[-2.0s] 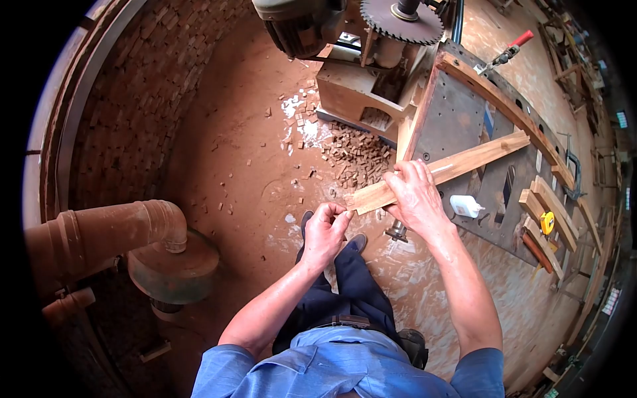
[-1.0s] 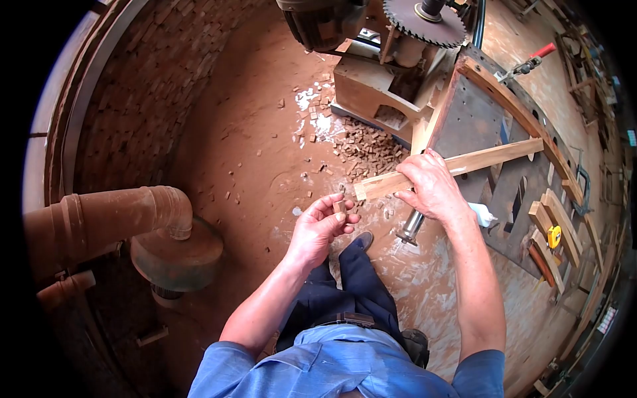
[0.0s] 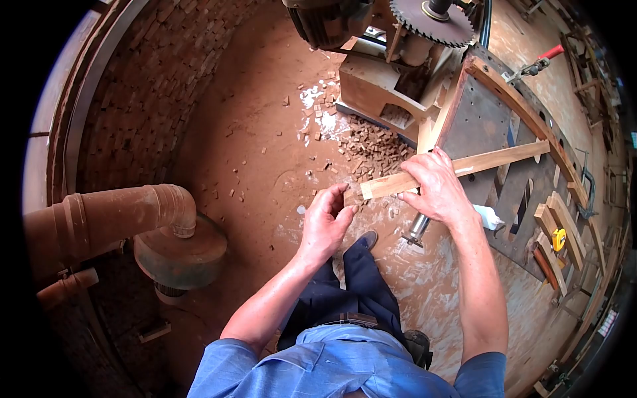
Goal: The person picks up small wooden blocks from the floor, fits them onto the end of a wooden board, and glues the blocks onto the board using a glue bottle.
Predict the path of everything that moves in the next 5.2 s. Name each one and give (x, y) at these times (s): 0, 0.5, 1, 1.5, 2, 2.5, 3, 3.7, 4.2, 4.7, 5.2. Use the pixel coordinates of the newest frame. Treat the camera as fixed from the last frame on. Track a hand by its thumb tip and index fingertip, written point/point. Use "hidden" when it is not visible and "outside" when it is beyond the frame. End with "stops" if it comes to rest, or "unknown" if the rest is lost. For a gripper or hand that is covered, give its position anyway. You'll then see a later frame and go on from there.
small rectangular wooden block: (351, 197) (361, 192) (366, 192) (366, 190) (352, 192) (354, 194) (353, 197) (364, 191) stops
left hand: (353, 209)/(345, 188) (365, 204)/(360, 180) (369, 206)/(363, 175) (369, 204)/(363, 175) (352, 201)/(349, 179) (350, 199)/(351, 185) (341, 197)/(346, 187) (364, 203)/(363, 177) stops

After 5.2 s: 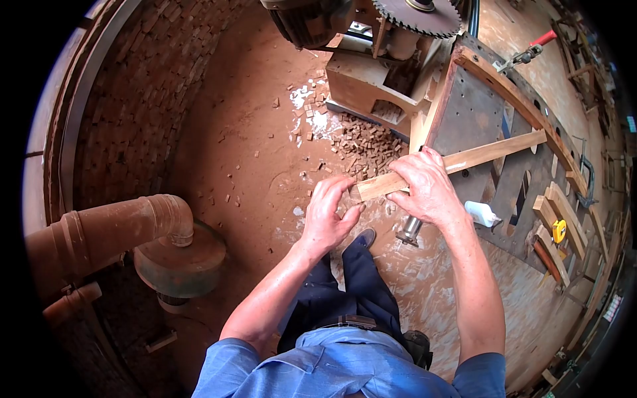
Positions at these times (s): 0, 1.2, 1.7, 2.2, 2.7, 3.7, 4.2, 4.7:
small rectangular wooden block: (353, 194) (336, 192) (334, 197) (328, 200) (344, 199) (377, 240) (431, 201) (435, 203)
left hand: (356, 207)/(351, 180) (332, 203)/(337, 184) (321, 202)/(338, 191) (311, 198)/(337, 199) (337, 197)/(340, 187) (378, 238)/(383, 230) (436, 208)/(433, 193) (356, 262)/(361, 247)
right hand: (396, 194)/(396, 167) (395, 196)/(394, 168) (394, 196)/(394, 168) (395, 197)/(394, 168) (394, 195)/(394, 168) (405, 270)/(413, 250) (407, 299)/(413, 287) (382, 308)/(382, 295)

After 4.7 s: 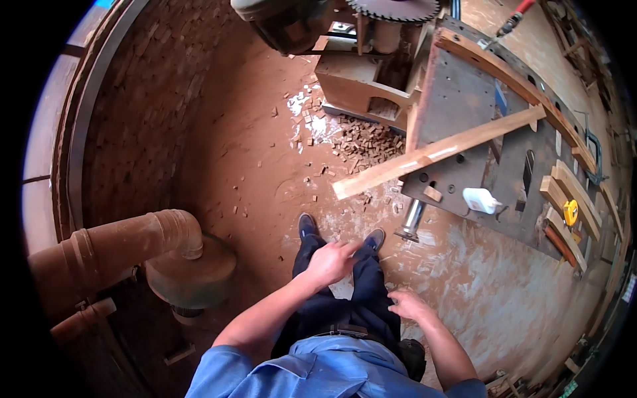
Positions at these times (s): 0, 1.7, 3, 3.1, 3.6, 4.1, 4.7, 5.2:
small thin wooden block: hidden hidden hidden hidden hidden hidden (339, 156) (275, 210)
left hand: (354, 262)/(359, 246) (249, 285)/(256, 288) (267, 199)/(266, 192) (269, 196)/(267, 190) (275, 189)/(275, 182) (275, 191)/(276, 185) (278, 197)/(279, 190) (266, 222)/(266, 202)
right hand: (389, 309)/(389, 295) (324, 259)/(327, 260) (330, 151)/(334, 144) (334, 150)/(339, 144) (367, 150)/(374, 145) (366, 144)/(370, 136) (341, 151)/(343, 151) (279, 210)/(282, 204)

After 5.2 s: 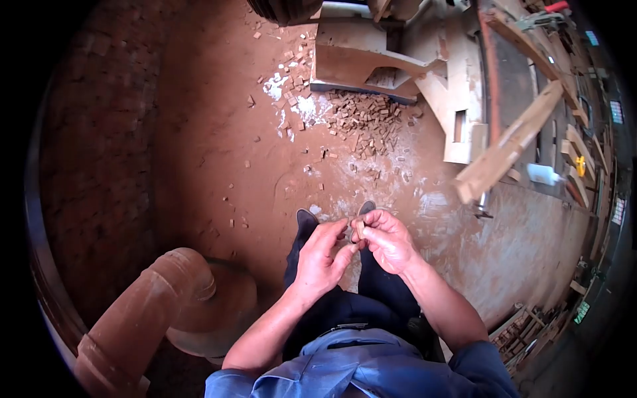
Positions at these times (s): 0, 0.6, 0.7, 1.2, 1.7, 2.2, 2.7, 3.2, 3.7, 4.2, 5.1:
small thin wooden block: (359, 230) (447, 269) (469, 269) (498, 273) (479, 245) (475, 233) (475, 235) (466, 195) (459, 194) stops
left hand: (352, 248)/(345, 223) (450, 277)/(448, 259) (466, 275)/(465, 259) (497, 280)/(497, 270) (481, 260)/(478, 237) (475, 247)/(474, 224) (476, 245)/(482, 226) (463, 209)/(462, 186) (456, 205)/(456, 183) stops
right hand: (365, 228)/(366, 220) (461, 273)/(452, 264) (476, 275)/(467, 266) (503, 268)/(502, 261) (482, 247)/(478, 235) (476, 239)/(473, 232) (476, 229)/(472, 227) (503, 219)/(498, 223) (516, 221)/(512, 223) (530, 209)/(526, 211) (547, 192)/(544, 191)

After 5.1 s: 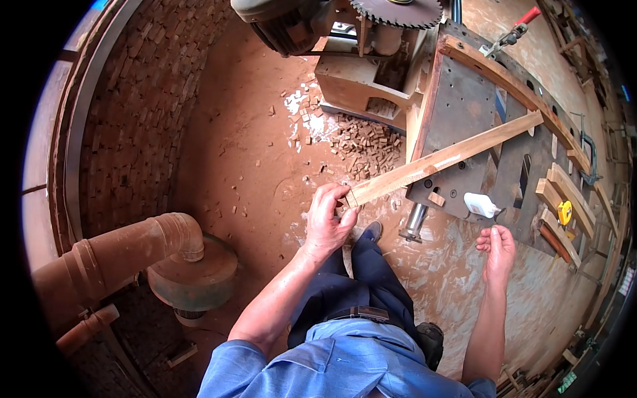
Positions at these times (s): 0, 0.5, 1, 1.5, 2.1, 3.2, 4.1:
white plastic glue bottle: (481, 205) (481, 205) (481, 205) (480, 205) (480, 204) (398, 221) (390, 219)
right hand: (494, 229)/(491, 227) (494, 226)/(493, 222) (482, 223)/(498, 206) (477, 219)/(493, 201) (475, 211)/(487, 196) (392, 234)/(397, 218) (388, 230)/(393, 218)

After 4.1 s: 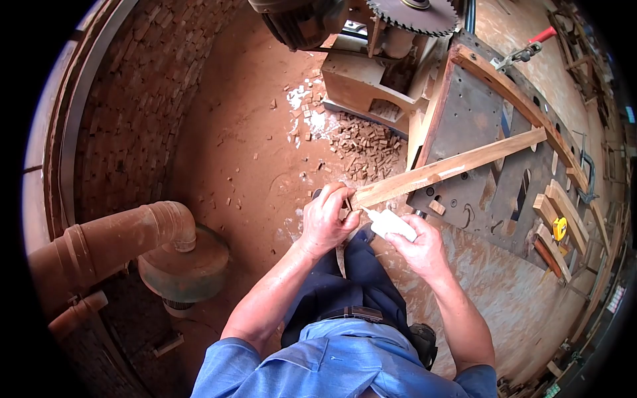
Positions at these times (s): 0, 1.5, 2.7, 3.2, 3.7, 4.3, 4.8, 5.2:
white plastic glue bottle: (393, 226) (388, 219) (475, 202) stops
right hand: (389, 236)/(394, 223) (385, 227)/(392, 218) (465, 206)/(480, 196) (423, 244)/(439, 223) (385, 206)/(388, 174) stops

